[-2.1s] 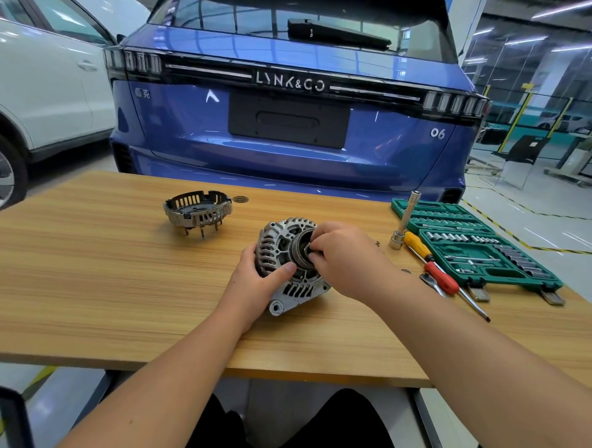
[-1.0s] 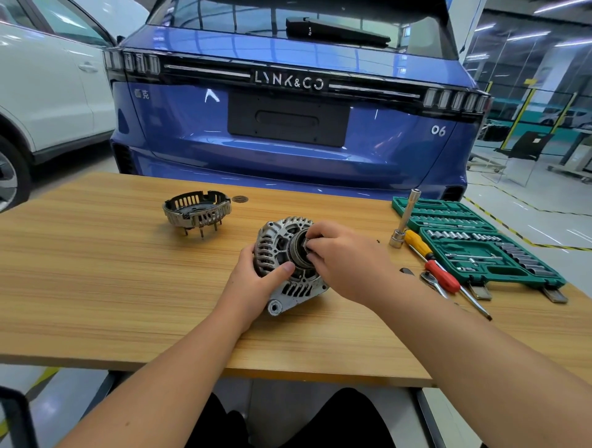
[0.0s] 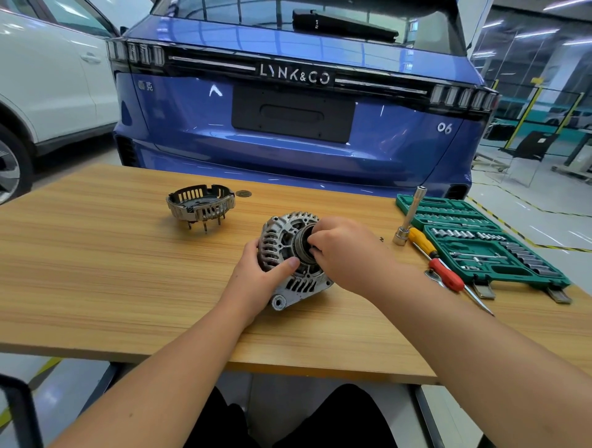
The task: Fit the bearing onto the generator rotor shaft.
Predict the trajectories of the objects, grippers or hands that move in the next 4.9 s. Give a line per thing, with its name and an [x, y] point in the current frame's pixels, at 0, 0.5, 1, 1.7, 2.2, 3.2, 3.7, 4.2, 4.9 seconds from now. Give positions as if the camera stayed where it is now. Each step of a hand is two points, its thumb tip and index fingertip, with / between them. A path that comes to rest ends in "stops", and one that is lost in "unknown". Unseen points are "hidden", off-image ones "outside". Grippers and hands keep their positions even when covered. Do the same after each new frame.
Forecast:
right hand: [313, 243]/[311, 246] [316, 242]/[320, 244] [308, 242]/[319, 239] [318, 239]/[318, 234] [315, 239]/[320, 237] [318, 242]/[321, 233] [314, 241]/[321, 233] [313, 240]/[321, 243] [312, 234]/[321, 236]

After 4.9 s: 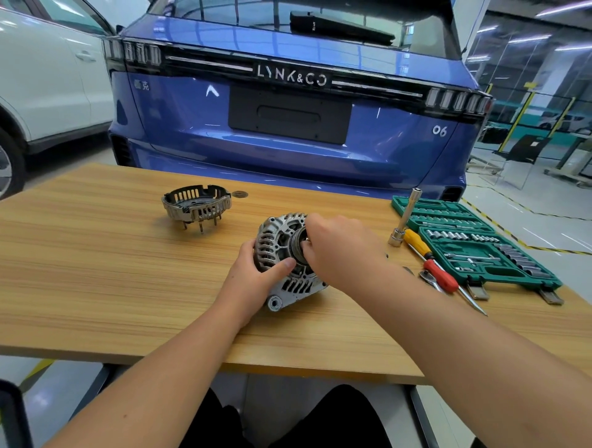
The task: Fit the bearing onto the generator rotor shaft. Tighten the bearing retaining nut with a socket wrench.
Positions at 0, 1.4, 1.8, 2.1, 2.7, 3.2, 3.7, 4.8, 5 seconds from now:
silver generator housing with rotor: [288, 260] [314, 254] [316, 254] stops
socket wrench with extension bar: [405, 217] [403, 221] [403, 196] [386, 188] [346, 231] [342, 234] [337, 239] stops
left hand: [295, 260]/[268, 237] [301, 256]/[284, 229] [303, 255]/[284, 229] [311, 261]/[273, 216] [333, 264]/[329, 217] stops
right hand: [308, 235]/[317, 237] [402, 194]/[419, 185] [402, 174]/[402, 174] [397, 164]/[395, 160] [347, 225]/[345, 217] [346, 236]/[332, 224] [332, 230]/[356, 222] [352, 233]/[379, 230] [380, 238]/[345, 222]

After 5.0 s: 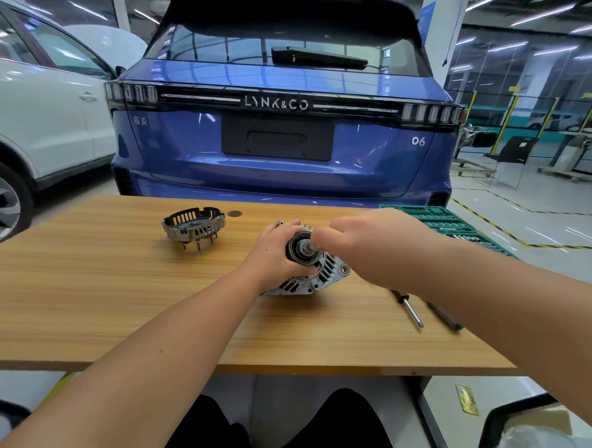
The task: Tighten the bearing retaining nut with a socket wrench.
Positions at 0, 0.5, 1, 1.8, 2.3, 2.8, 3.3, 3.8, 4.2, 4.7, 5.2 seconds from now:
silver generator housing with rotor: [304, 263] [305, 264] [288, 267] [312, 257] [307, 257] [316, 258] [293, 271] [283, 274] stops
socket wrench with extension bar: [315, 246] [322, 243] [315, 251] [328, 227] [326, 224] [352, 225] [329, 230] [306, 236] [323, 245] [311, 241] [326, 242]
left hand: [318, 269]/[311, 230] [316, 272]/[312, 229] [302, 276]/[319, 242] [328, 268]/[333, 239] [327, 257]/[328, 245] [307, 234]/[297, 229] [290, 253]/[293, 245] [280, 257]/[282, 249] [282, 258]/[283, 250] [278, 257]/[284, 248] [280, 259]/[278, 250]
right hand: [348, 242]/[317, 230] [321, 247]/[327, 236] [299, 264]/[296, 282] [327, 230]/[308, 238] [324, 221]/[313, 241] [363, 222]/[355, 234] [333, 233]/[314, 246] [312, 232]/[310, 248] [343, 234]/[330, 250] [316, 220]/[319, 256] [347, 229]/[336, 244]

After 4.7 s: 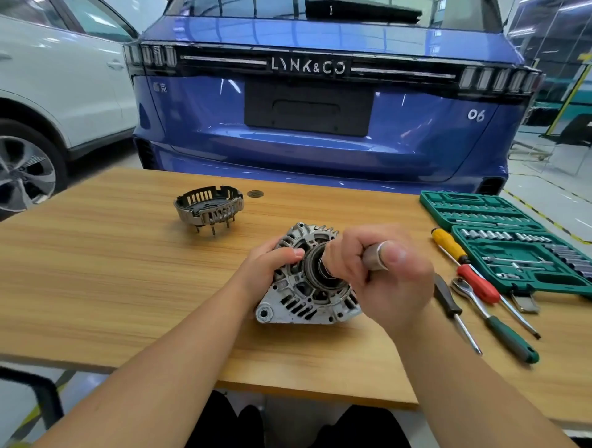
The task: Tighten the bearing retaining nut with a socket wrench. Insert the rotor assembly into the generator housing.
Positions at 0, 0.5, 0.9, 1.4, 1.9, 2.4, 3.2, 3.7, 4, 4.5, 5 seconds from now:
silver generator housing with rotor: [305, 277] [310, 279] [312, 279] [318, 274] [312, 275] [316, 277] [313, 274] [312, 279] [304, 277] [303, 274] [299, 275]
socket wrench with extension bar: [356, 260] [375, 254] [380, 256] [412, 222] [428, 194] [433, 224] [439, 222] stops
hex retaining nut: hidden hidden hidden [324, 260] [313, 265] [319, 268] [318, 260] [314, 272] [306, 292] [304, 305] [298, 304]
left hand: [301, 254]/[309, 243] [304, 259]/[302, 246] [304, 258]/[301, 248] [298, 251]/[303, 241] [292, 254]/[296, 243] [289, 254]/[293, 239] [311, 230]/[309, 256] [313, 234]/[304, 259] [299, 247]/[294, 253] [299, 262]/[287, 241] [286, 219]/[280, 253]
right hand: [363, 224]/[359, 270] [403, 234]/[386, 255] [410, 233]/[391, 257] [436, 175]/[420, 210] [438, 149]/[431, 168] [446, 187]/[432, 197] [310, 222]/[312, 255] [314, 230]/[319, 240] [302, 240]/[314, 238] [313, 245]/[322, 230] [310, 238]/[321, 229]

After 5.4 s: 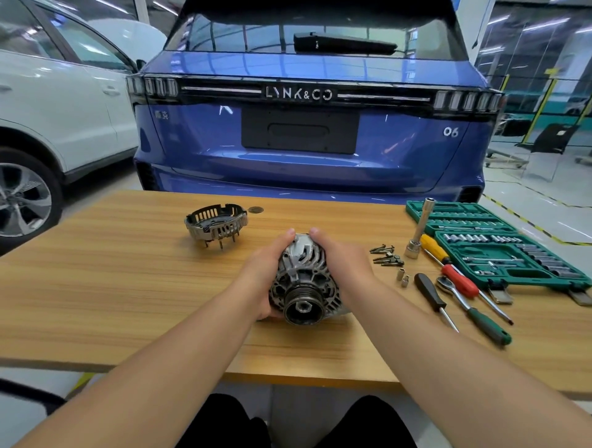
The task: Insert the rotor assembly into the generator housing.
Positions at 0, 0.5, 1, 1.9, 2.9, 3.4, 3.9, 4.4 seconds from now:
silver generator housing with rotor: [304, 279] [304, 276] [304, 276] [307, 289] [309, 269] stops
left hand: [301, 232]/[307, 259] [292, 243]/[284, 246] [296, 236]/[306, 257] [270, 230]/[298, 251] [275, 238]/[291, 235] [275, 238]/[291, 236] [272, 236]/[284, 236] [272, 239]/[285, 238]
right hand: [308, 228]/[309, 254] [320, 241]/[319, 246] [315, 241]/[314, 256] [344, 240]/[327, 271] [334, 231]/[334, 257] [333, 233]/[331, 254] [341, 238]/[322, 248] [402, 259]/[409, 259]

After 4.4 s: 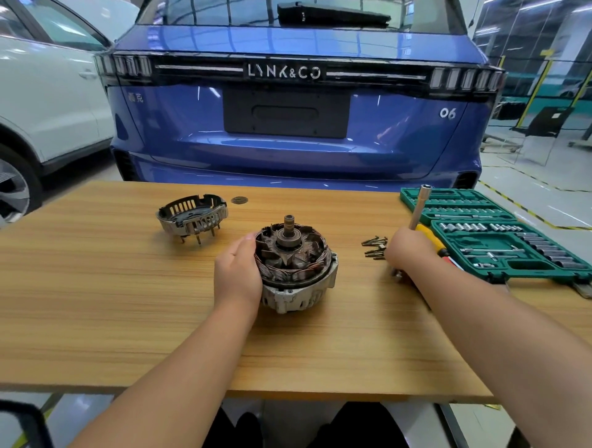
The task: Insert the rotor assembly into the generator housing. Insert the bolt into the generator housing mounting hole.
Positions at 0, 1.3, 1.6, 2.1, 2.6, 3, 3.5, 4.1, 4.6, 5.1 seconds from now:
long metal bolt: hidden [334, 255] [318, 265] [311, 261] [296, 272] [291, 273] [289, 285] [295, 283] [288, 288] [291, 289]
left hand: [249, 234]/[265, 232] [248, 237]/[269, 238] [249, 238]/[266, 237] [250, 239]/[255, 233] stops
right hand: [396, 252]/[403, 251] [334, 260]/[319, 243] [332, 268]/[322, 245] [322, 261]/[316, 237] [305, 262]/[294, 253] [301, 261]/[285, 255] [294, 275]/[280, 267] [305, 274]/[296, 265] [293, 283]/[283, 266] [298, 288]/[285, 269]

